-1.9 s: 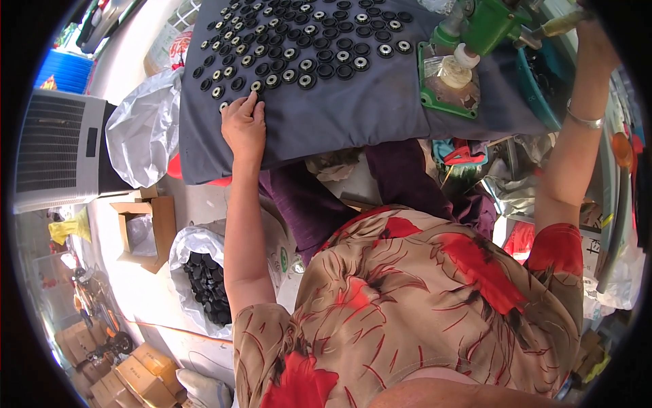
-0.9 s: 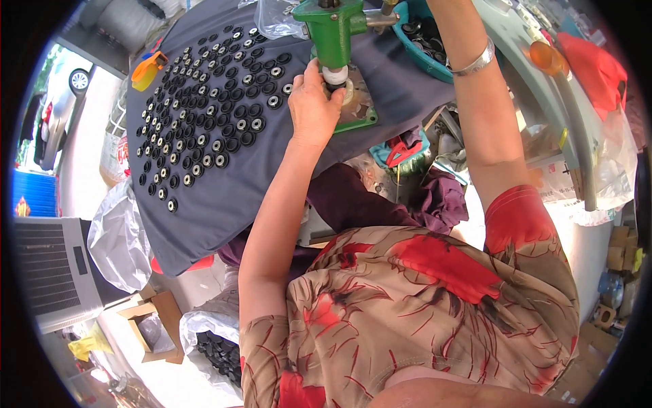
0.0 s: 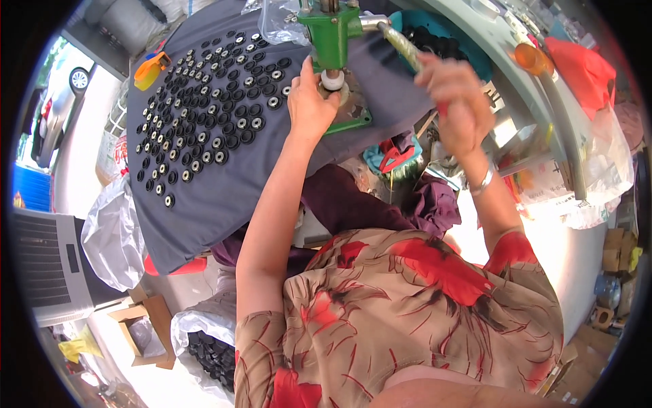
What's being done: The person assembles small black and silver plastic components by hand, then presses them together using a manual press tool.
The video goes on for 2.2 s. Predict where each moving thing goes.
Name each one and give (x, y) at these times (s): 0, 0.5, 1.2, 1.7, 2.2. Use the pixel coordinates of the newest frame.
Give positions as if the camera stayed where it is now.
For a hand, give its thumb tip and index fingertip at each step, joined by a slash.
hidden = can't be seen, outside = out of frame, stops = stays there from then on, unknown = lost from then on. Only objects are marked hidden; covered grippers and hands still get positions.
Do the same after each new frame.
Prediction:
press lever with red knob: (406, 50) (383, 5) (387, 7) (391, 9) (405, 58)
black plastic wheel with silver center: (328, 91) (294, 117) (297, 108) (326, 91) (325, 92)
left hand: (335, 93)/(310, 57) (298, 127)/(270, 97) (305, 116)/(270, 87) (338, 95)/(304, 62) (336, 94)/(301, 61)
right hand: (451, 93)/(435, 90) outside outside outside (447, 124)/(431, 113)

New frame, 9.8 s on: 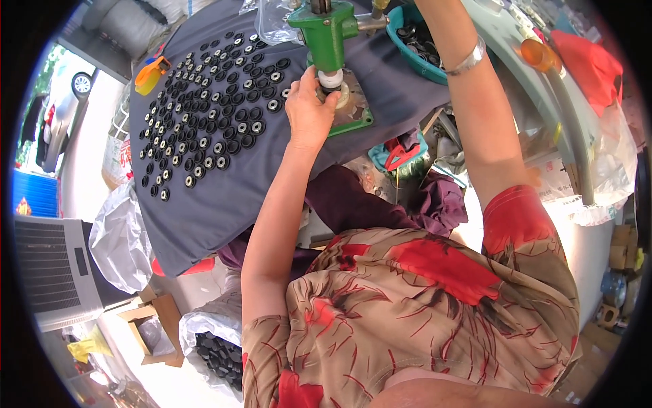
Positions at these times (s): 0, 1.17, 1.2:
press lever with red knob: (381, 4) (401, 34) (400, 33)
right hand: outside (478, 66)/(443, 57) (481, 52)/(444, 44)

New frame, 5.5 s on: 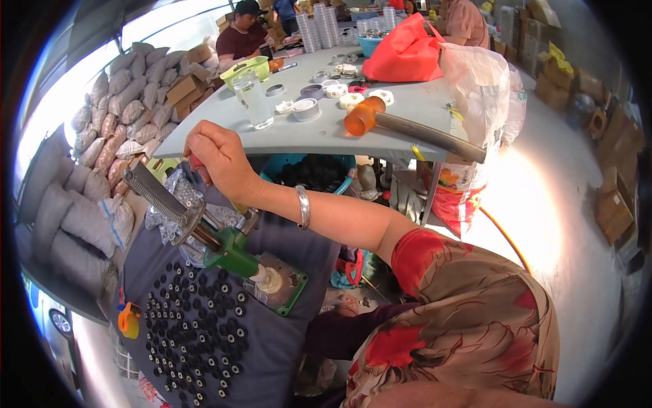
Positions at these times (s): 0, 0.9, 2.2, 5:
press lever with red knob: (224, 192) (242, 187) (281, 229) hidden
black plastic wheel with silver center: hidden (202, 396) (266, 277) hidden
left hand: (207, 404)/(200, 403) (207, 392)/(196, 392) (276, 271)/(240, 261) (224, 386)/(213, 384)
right hand: (198, 131)/(195, 149) (199, 110)/(197, 129) (341, 230)/(325, 233) unknown

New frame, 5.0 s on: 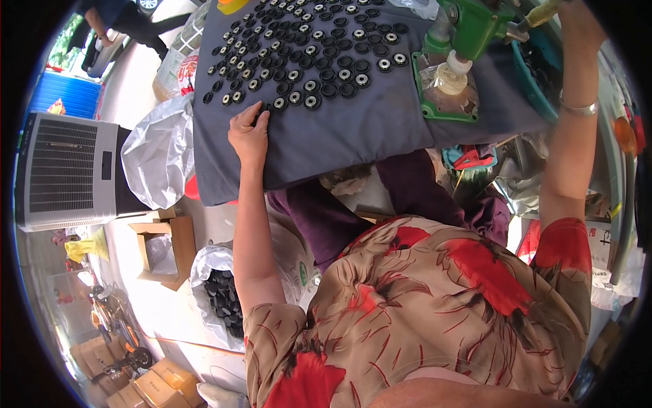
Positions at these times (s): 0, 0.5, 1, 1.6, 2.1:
press lever with red knob: hidden hidden hidden (541, 26) (574, 71)
black plastic wheel with silver center: (265, 108) (271, 108) (266, 107) (438, 73) (437, 71)
left hand: (265, 114)/(259, 104) (274, 115)/(267, 105) (272, 110)/(264, 101) (446, 82)/(439, 46) (448, 79)/(437, 44)

